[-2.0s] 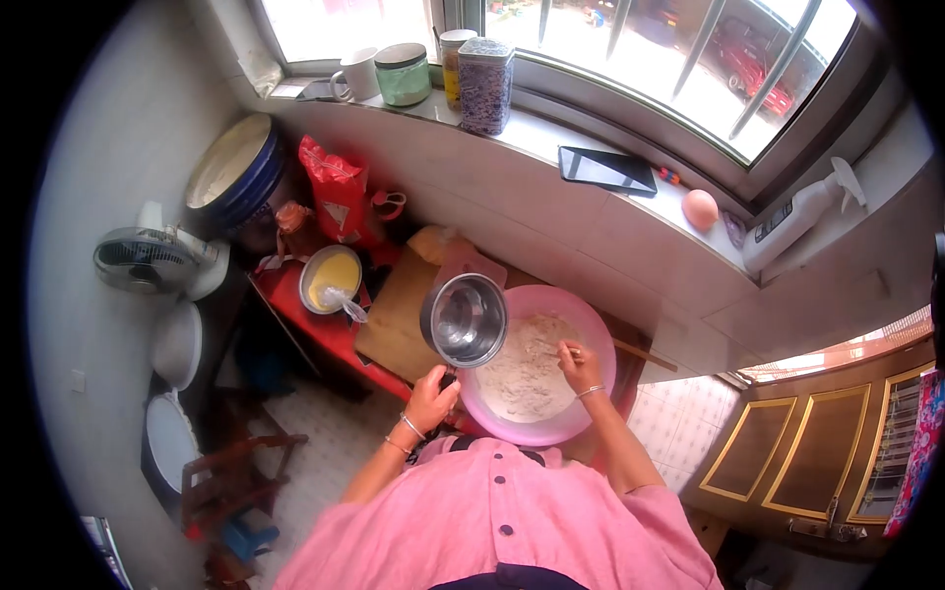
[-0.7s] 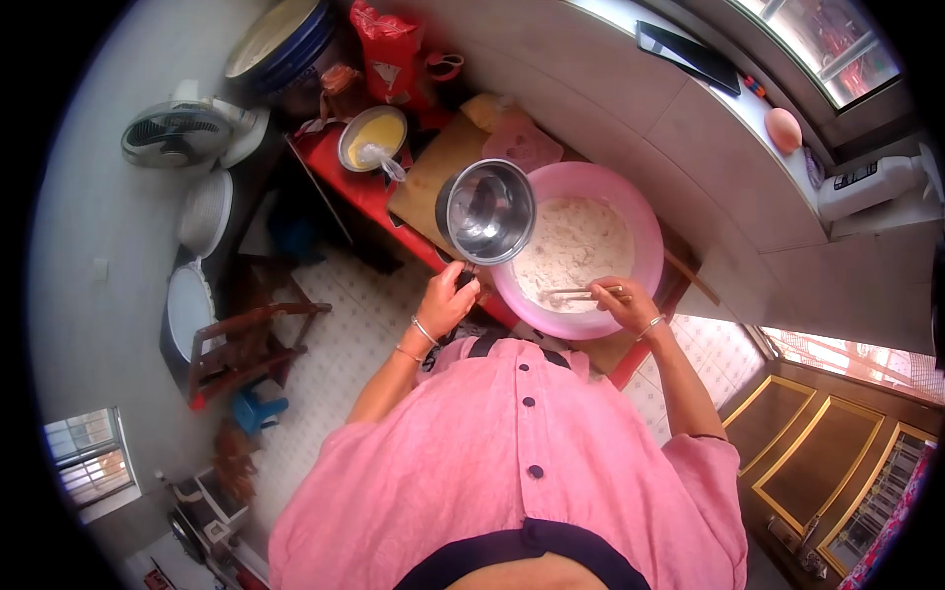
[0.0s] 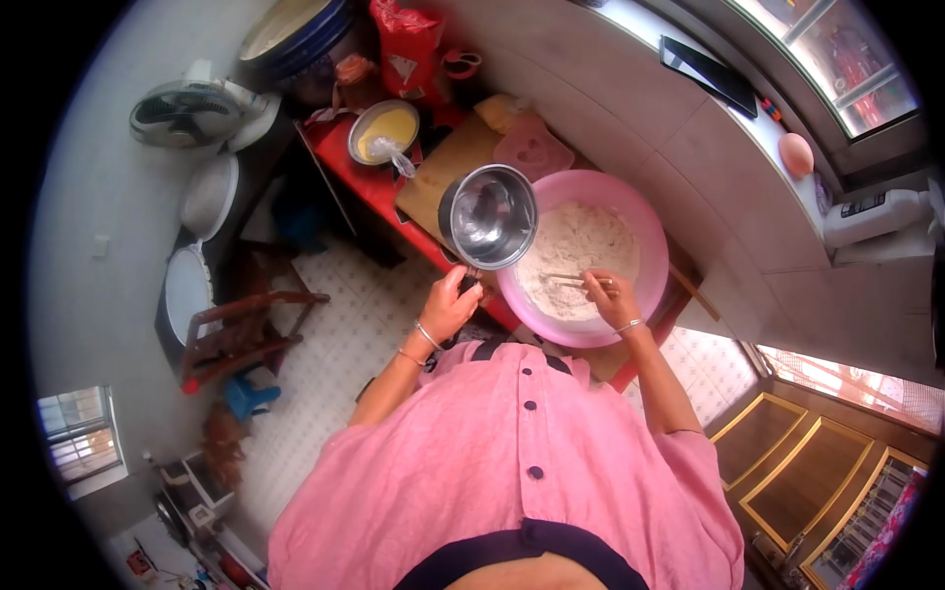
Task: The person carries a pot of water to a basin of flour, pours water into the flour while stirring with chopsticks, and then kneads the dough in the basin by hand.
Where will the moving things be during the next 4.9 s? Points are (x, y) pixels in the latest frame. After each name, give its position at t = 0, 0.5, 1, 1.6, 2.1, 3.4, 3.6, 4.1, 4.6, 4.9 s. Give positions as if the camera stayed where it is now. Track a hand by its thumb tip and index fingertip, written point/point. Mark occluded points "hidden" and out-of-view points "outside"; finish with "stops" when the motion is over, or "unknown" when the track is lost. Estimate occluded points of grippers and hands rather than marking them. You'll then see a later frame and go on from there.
steel saucepan with black handle: (489, 217) (479, 207) (485, 197) (494, 184) (523, 166) (601, 180) (605, 173) (596, 167) (590, 162) (575, 156)
pair of wooden chopsticks: (576, 280) (606, 224) (562, 246) (555, 278) (600, 229) (593, 272) (643, 307) (627, 305) (643, 284) (596, 239)
left hand: (480, 287)/(477, 284) (475, 276)/(470, 272) (476, 264)/(473, 259) (480, 249)/(478, 247) (498, 228)/(496, 225) (557, 220)/(554, 213) (563, 216)/(559, 212) (560, 215)/(554, 212) (555, 211)/(549, 209) (546, 203)/(543, 201)
right hand: (583, 274)/(580, 273) (597, 221)/(595, 222) (571, 244)/(569, 246) (566, 269)/(564, 272) (605, 222)/(604, 226) (604, 273)/(602, 271) (644, 297)/(642, 296) (633, 302)/(630, 299) (648, 275)/(641, 274) (609, 240)/(603, 240)

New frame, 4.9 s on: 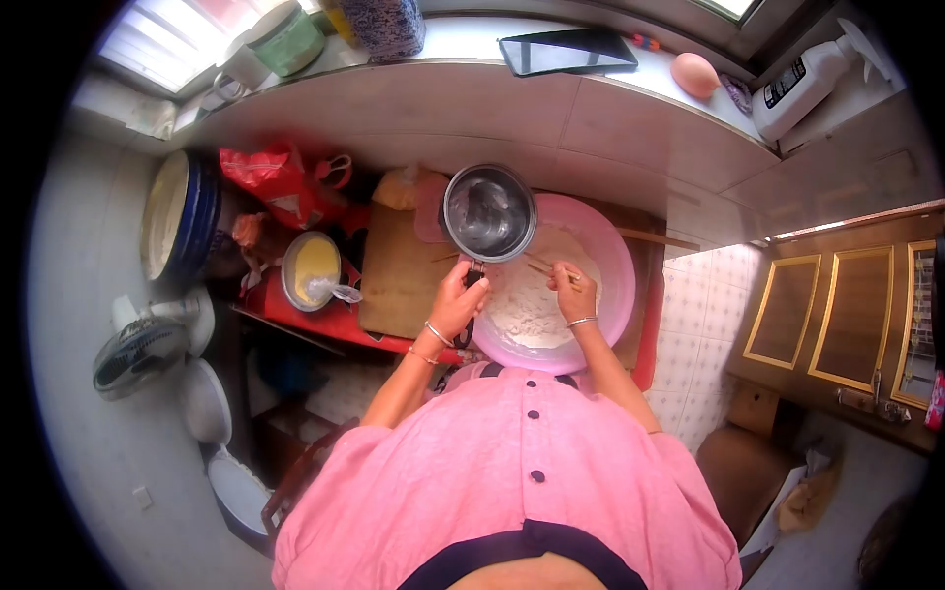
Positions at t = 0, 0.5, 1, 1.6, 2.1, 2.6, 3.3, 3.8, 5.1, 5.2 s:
steel saucepan with black handle: (487, 214) (416, 228) (387, 259) stops
pair of wooden chopsticks: (551, 270) (603, 270) (589, 260) (596, 267) (513, 303) (616, 270) (605, 288) (518, 322) (591, 316) (568, 328)
pink plastic basin of flour: (546, 282) (546, 282) (546, 282) (546, 282) (546, 283) (545, 284) (546, 281) (551, 293) (569, 300) (569, 299)
left hand: (488, 279)/(485, 277) (427, 288)/(428, 283) (404, 298)/(404, 294) (406, 301)/(395, 292) (477, 251)/(472, 222) (480, 257)/(488, 228) (476, 277)/(479, 243) (484, 261)/(486, 225) (491, 297)/(485, 261) (489, 285)/(489, 250)
right hand: (563, 265)/(557, 265) (601, 260)/(598, 259) (584, 247)/(582, 251) (586, 253)/(585, 254) (502, 297)/(503, 294) (591, 260)/(589, 259) (589, 280)/(589, 275) (520, 317)/(519, 310) (584, 307)/(582, 304) (559, 316)/(556, 313)

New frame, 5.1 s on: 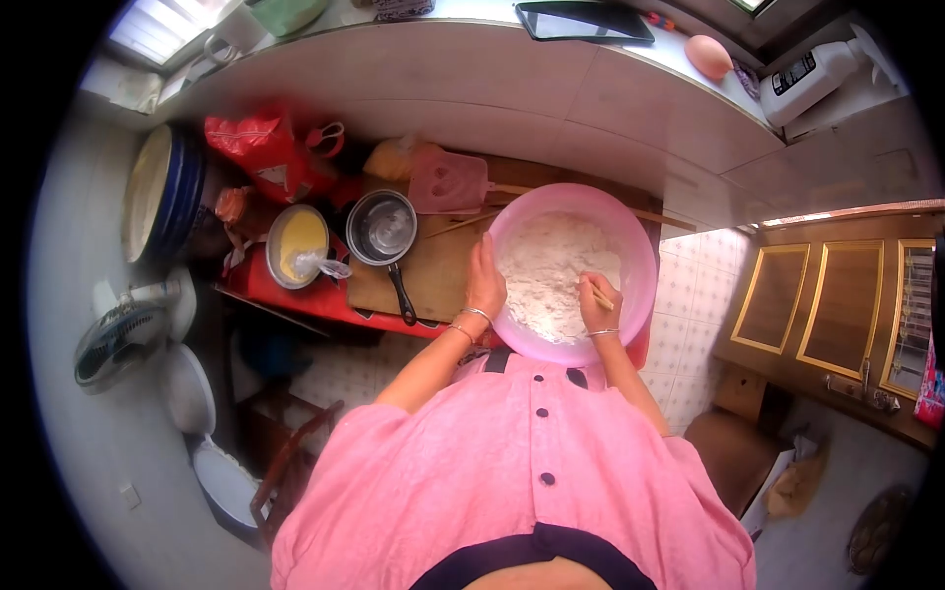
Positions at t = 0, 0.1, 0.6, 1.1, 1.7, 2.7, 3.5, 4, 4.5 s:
pair of wooden chopsticks: (595, 291) (572, 302) (622, 258) (575, 266) (547, 300) (602, 281) (625, 288) (578, 306) (653, 291)
left hand: (491, 270)/(486, 231) (489, 257)/(490, 219) (490, 252)/(499, 215) (490, 253)/(498, 216) (490, 250)/(497, 214) (488, 259)/(495, 222) (487, 263)/(493, 227) (487, 264)/(492, 227) (487, 272)/(488, 236)
right hand: (588, 280)/(585, 278) (563, 290)/(559, 287) (611, 246)/(608, 247) (568, 260)/(567, 258) (538, 289)/(538, 284) (591, 274)/(589, 271) (609, 284)/(606, 277) (579, 300)/(575, 299) (635, 291)/(632, 296)

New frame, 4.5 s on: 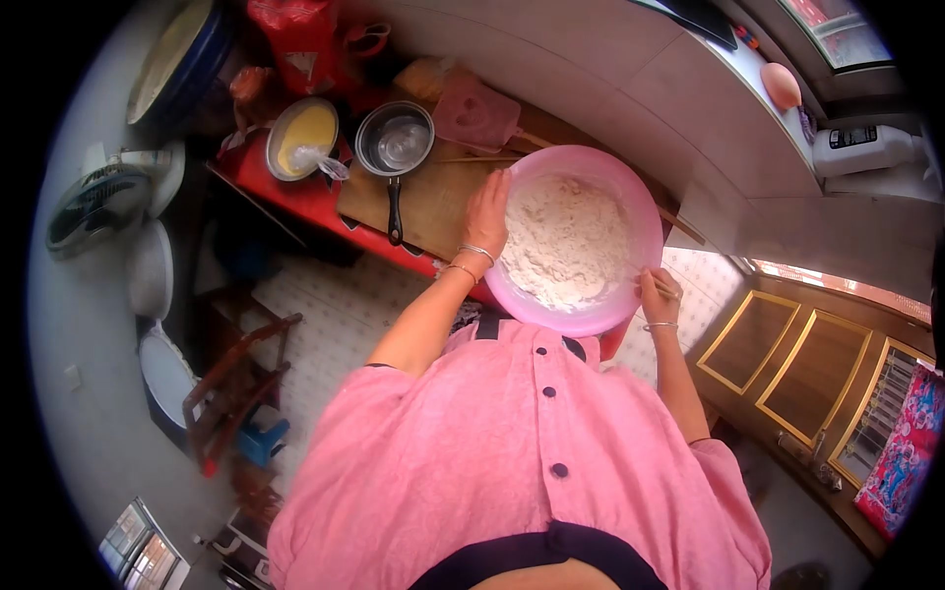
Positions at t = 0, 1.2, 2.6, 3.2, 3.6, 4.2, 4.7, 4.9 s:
pair of wooden chopsticks: (654, 283) (596, 257) (662, 253) (654, 191) (598, 301) (599, 318) (615, 314) (666, 274)
left hand: (493, 209)/(508, 173) (495, 224)/(498, 188) (493, 227)/(503, 187) (496, 225)/(510, 184) (499, 221)/(509, 184) (498, 227)/(510, 188) (496, 231)/(499, 193) (498, 232)/(508, 192)
right hand: (637, 277)/(632, 281) (581, 246)/(571, 248) (641, 226)/(636, 226) (646, 196)/(644, 198) (598, 291)/(594, 294) (605, 306)/(601, 309) (617, 300)/(614, 301) (654, 254)/(651, 253)

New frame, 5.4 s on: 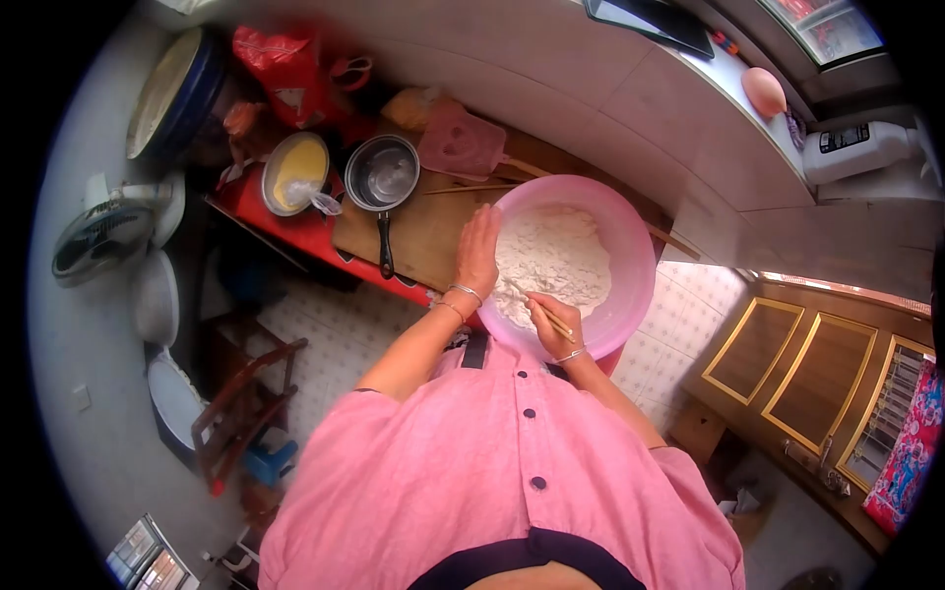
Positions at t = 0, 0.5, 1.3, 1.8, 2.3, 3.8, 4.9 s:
pair of wooden chopsticks: (545, 313) (636, 256) (623, 271) (550, 305) (559, 303) (566, 283) (570, 279)
left hand: (485, 246)/(496, 208) (486, 245)/(499, 208) (496, 226)/(517, 188) (552, 283)/(546, 266) (564, 301)/(563, 308) (562, 306)/(554, 298) (556, 309)/(558, 302)
right hand: (536, 301)/(536, 294) (618, 241)/(616, 239) (607, 260)/(605, 256) (568, 298)/(562, 274) (575, 291)/(573, 278) (583, 254)/(581, 257) (587, 255)/(584, 254)

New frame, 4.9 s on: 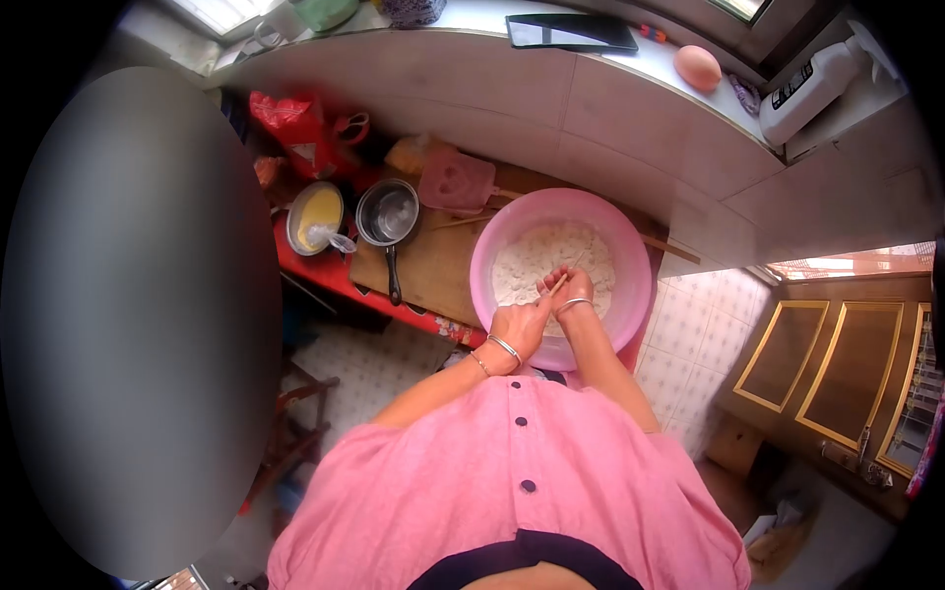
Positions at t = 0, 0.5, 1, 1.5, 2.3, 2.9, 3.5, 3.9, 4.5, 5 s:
pair of wooden chopsticks: (554, 289) (556, 284) (538, 277) (547, 267) (554, 268) (561, 268) (550, 269) (561, 278) (562, 282) (552, 268)
left hand: (539, 317)/(540, 310) (536, 309)/(538, 305) (524, 308)/(518, 304) (537, 300)/(535, 296) (541, 309)/(530, 308) (538, 305)/(528, 309) (538, 315)/(523, 315) stops
right hand: (572, 266)/(568, 266) (578, 259)/(571, 259) (550, 280)/(545, 285) (560, 260)/(552, 259) (569, 258)/(563, 258) (569, 257)/(563, 258) (573, 258)/(568, 259) (578, 256)/(569, 257) (571, 262)/(560, 259) (598, 240)/(567, 244)

